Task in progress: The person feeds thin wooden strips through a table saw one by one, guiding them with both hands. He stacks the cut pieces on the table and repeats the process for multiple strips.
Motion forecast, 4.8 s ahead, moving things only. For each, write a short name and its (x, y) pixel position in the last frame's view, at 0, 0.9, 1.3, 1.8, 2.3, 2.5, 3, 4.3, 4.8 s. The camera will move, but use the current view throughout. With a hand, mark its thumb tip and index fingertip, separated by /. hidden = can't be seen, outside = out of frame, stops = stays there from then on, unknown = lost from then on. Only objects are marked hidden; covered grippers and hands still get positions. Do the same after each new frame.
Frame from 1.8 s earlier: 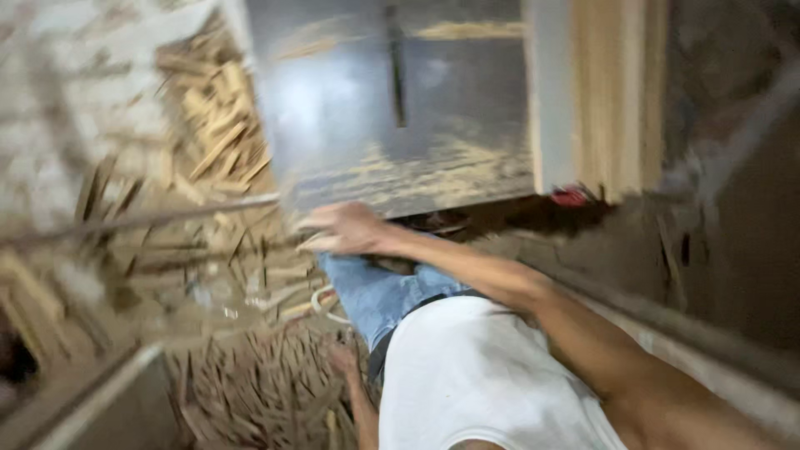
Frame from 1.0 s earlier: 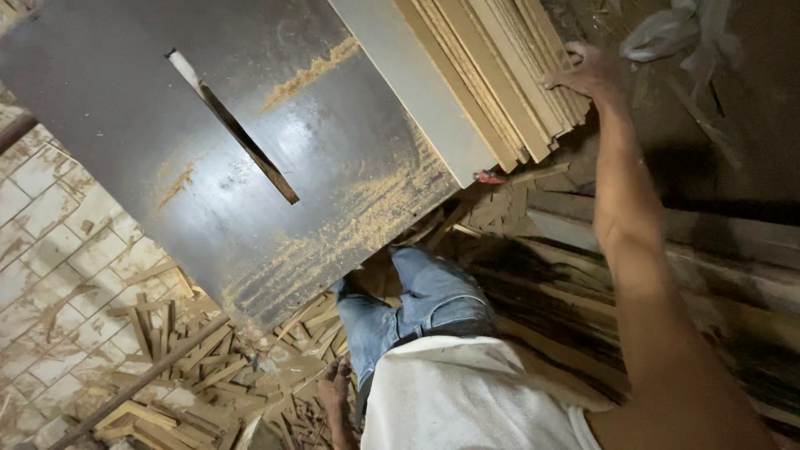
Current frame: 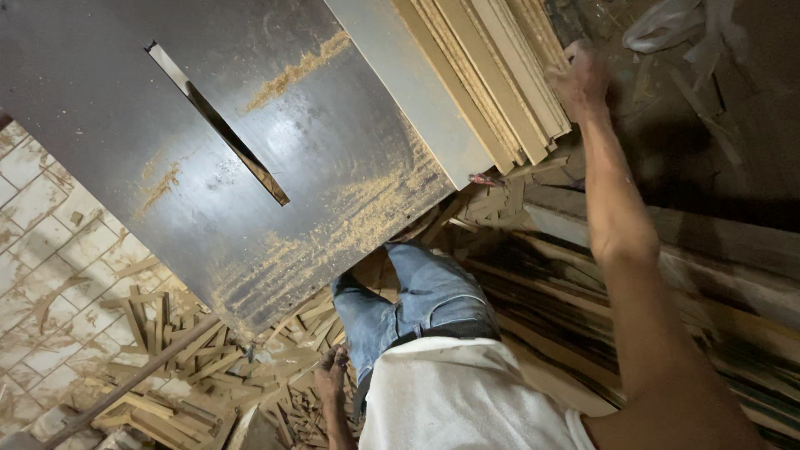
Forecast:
bundle of wooden strips: (540, 53) (556, 34) (537, 53) (338, 138) (345, 134) (338, 135) (343, 143) (274, 238) (306, 225)
bundle of wooden strips: hidden hidden hidden (518, 55) (518, 45) (529, 35) (433, 82) hidden hidden
left hand: (343, 339)/(342, 337) (341, 343)/(344, 341) (345, 296)/(347, 284) (423, 197)/(417, 198) (427, 197)/(420, 199) (422, 204)/(404, 193) (415, 203)/(401, 186) (114, 384)/(103, 354) (194, 298)/(182, 278)
right hand: (546, 66)/(563, 56) (552, 49)/(567, 31) (550, 74)/(558, 57) (498, 104)/(510, 99) (510, 60)/(535, 64) (527, 40)/(542, 46) (441, 128)/(457, 111) (340, 217)/(302, 193) (373, 213)/(333, 171)

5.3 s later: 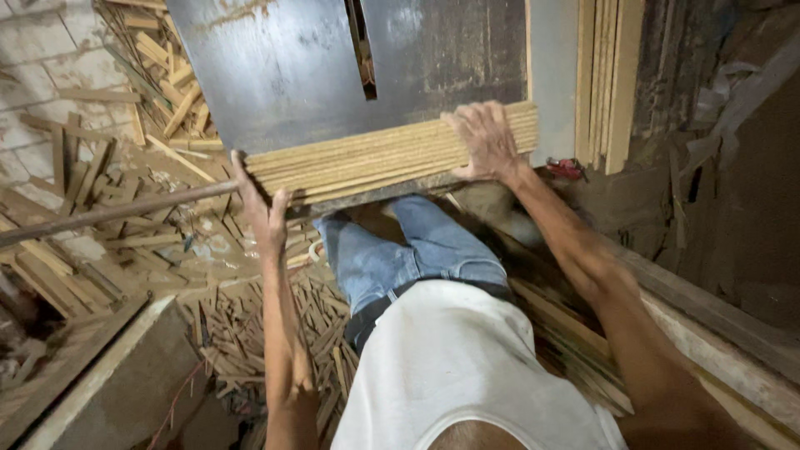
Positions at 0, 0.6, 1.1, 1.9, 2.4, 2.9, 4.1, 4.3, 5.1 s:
thin wooden strip: hidden hidden (375, 91) (381, 86) (378, 80) (373, 43) (533, 7) (542, 11) (540, 45)
short wooden offcuts: hidden hidden hidden hidden hidden hidden (178, 111) (173, 244) hidden
left hand: (287, 187)/(233, 155) (313, 150)/(300, 137) (309, 91)/(303, 83) (334, 100)/(333, 86) (324, 98)/(329, 74) (313, 67)/(317, 46) (198, 143)/(175, 120) (196, 253)/(173, 247) (188, 260)/(183, 260)
right hand: (447, 167)/(447, 114) (453, 128)/(454, 109) (436, 73)/(436, 65) (443, 83)/(434, 60) (429, 81)/(429, 56) (424, 54)/(425, 25) outside (530, 25)/outside (445, 119)/(446, 81)

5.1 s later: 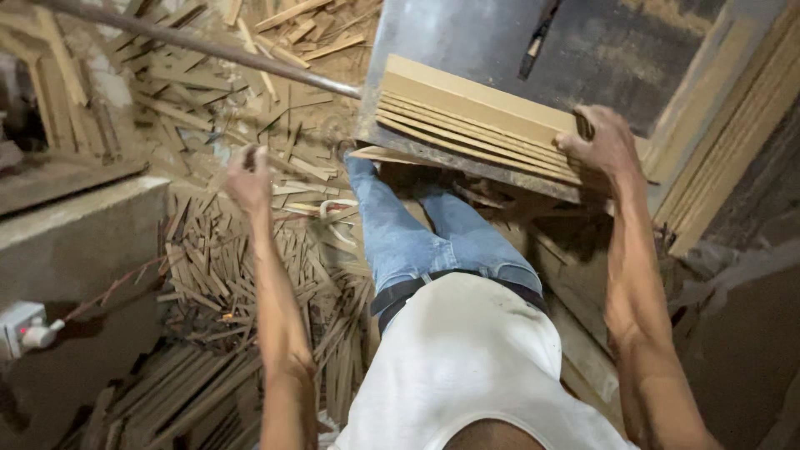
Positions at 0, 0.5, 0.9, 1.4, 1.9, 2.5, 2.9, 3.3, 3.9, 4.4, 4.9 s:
bundle of wooden strips: (488, 122) (488, 122) (488, 122) (488, 122) (488, 122) (488, 122) (488, 122) (488, 122) (488, 122) (486, 144) (500, 157)
thin wooden strip: (500, 103) (506, 122) (519, 86) (520, 91) (533, 61) (546, 31) (588, 14) (626, 68) (669, 141) stops
short wooden offcuts: hidden hidden hidden hidden hidden hidden outside outside (369, 171) hidden hidden
left hand: (260, 142)/(252, 140) (459, 87)/(463, 80) (477, 79)/(476, 49) (468, 76)/(476, 60) (470, 45)/(485, 29) (479, 11)/outside outside (444, 1)/outside (362, 185)/(358, 163) (305, 185)/(293, 177) (470, 114)/(484, 81)
right hand: (557, 143)/(576, 110) (557, 147)/(565, 125) (556, 117)/(567, 91) (552, 121)/(568, 94) (556, 90)/(576, 66) (566, 63)/(588, 38) (589, 32)/(608, 1) (609, 69)/(633, 66) (597, 146)/(607, 138) (543, 173)/(548, 155) (564, 132)/(559, 125)

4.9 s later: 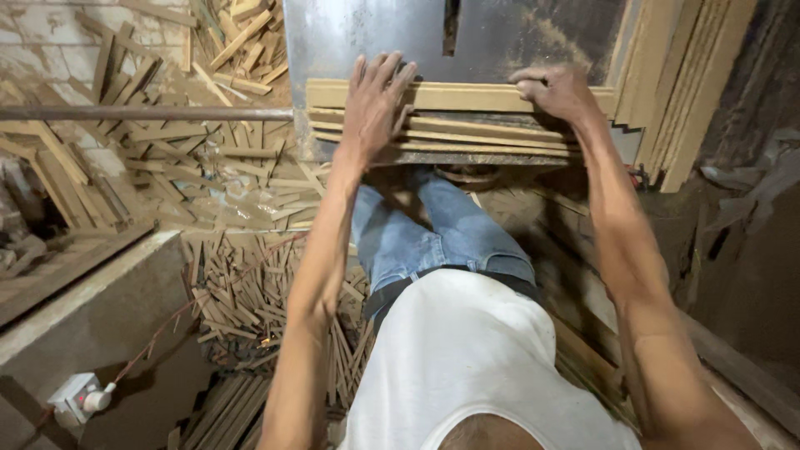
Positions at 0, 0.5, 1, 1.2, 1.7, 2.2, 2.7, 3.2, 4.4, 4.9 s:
thin wooden strip: (460, 98) (455, 94) (455, 74) (454, 73) (461, 52) outside (538, 0) (653, 55) (657, 78) (657, 78)
thin wooden strip: hidden hidden hidden hidden hidden hidden hidden hidden (449, 128) (453, 95)
short wooden offcuts: hidden hidden hidden hidden hidden hidden outside (275, 44) hidden hidden
left hand: (407, 99)/(409, 62) (401, 94)/(416, 77) (401, 91)/(411, 56) (407, 97)/(414, 59) (401, 62)/(408, 29) outside outside (297, 49)/(287, 14) (411, 126)/(414, 109) (392, 117)/(402, 87)
right hand: (520, 87)/(516, 80) (516, 103)/(507, 78) (525, 81)/(512, 65) (517, 90)/(513, 65) (494, 68)/(507, 40) (505, 14)/outside outside (660, 23)/outside (504, 151)/(508, 117) (502, 98)/(504, 87)

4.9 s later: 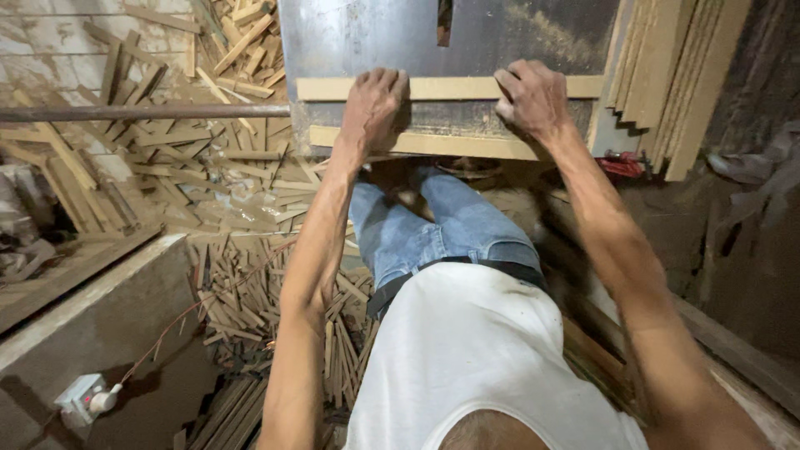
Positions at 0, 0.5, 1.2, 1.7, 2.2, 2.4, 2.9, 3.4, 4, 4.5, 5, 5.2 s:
thin wooden strip: (450, 87) (453, 63) (458, 20) outside outside (529, 15) (670, 26) hidden hidden hidden hidden hidden
short wooden offcuts: hidden hidden hidden hidden outside outside (196, 195) (350, 277) (347, 292) (282, 272) hidden hidden
stack of short wooden pieces: hidden hidden hidden hidden hidden hidden (656, 43) (663, 3) (574, 14) (306, 163) (121, 215) (68, 220)
left hand: (389, 110)/(398, 80) (398, 73)/(405, 43) (400, 30)/(410, 6) outside outside outside (206, 198)/(187, 193) (337, 251)/(337, 256) (324, 276)/(330, 279) (266, 248)/(270, 244) (42, 260)/(82, 253) (111, 248)/(122, 248)
right hand: (500, 89)/(501, 78) (507, 78)/(505, 50) (498, 43)/(504, 8) (501, 9)/outside outside (521, 10)/outside (663, 14)/outside (609, 27)/(631, 38) (567, 17)/outside (318, 197)/(294, 178) (115, 244)/(88, 207) (146, 246)/(129, 232)

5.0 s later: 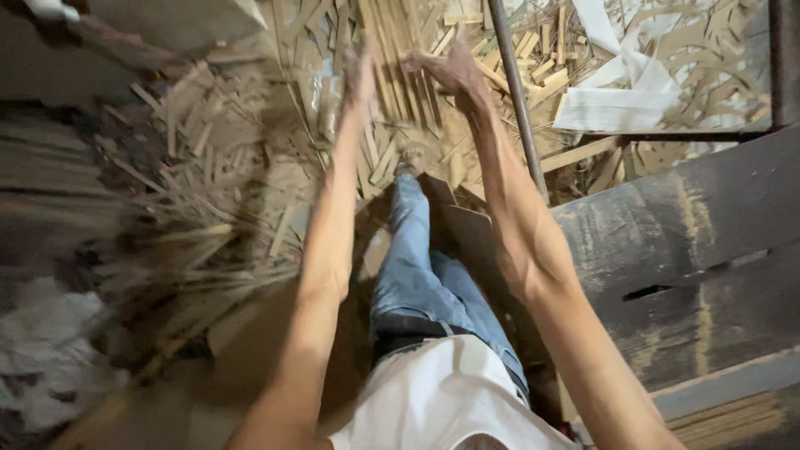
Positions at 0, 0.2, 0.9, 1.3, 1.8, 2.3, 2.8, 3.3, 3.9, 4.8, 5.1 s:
thin wooden strip: (551, 334) (551, 334) (551, 334) (551, 334) (551, 334) (551, 334) (551, 334) (551, 334) (551, 334) (557, 296) (575, 316)
stack of short wooden pieces: (398, 56) outside hidden hidden hidden hidden hidden hidden hidden hidden hidden
bundle of wooden strips: (725, 425) (725, 425) (725, 425) outside outside outside outside outside outside (605, 370) (610, 357)
left hand: (368, 6)/(340, 13) (366, 55)/(341, 46) (529, 310)/(558, 302) (526, 295)/(552, 292) (540, 317)/(564, 314) (599, 437)/(591, 425) (588, 428)/(582, 401) (563, 422)/(576, 395) (553, 400)/(564, 374) (556, 279)/(555, 272) (509, 299)/(570, 283)
right hand: (401, 83)/(424, 41) (422, 128)/(422, 99) outside (597, 446)/outside (594, 445)/outside outside (572, 414)/(571, 407) (582, 407)/(581, 395) (602, 405)/(618, 374) (533, 324)/(528, 321) (561, 322)/(563, 301)

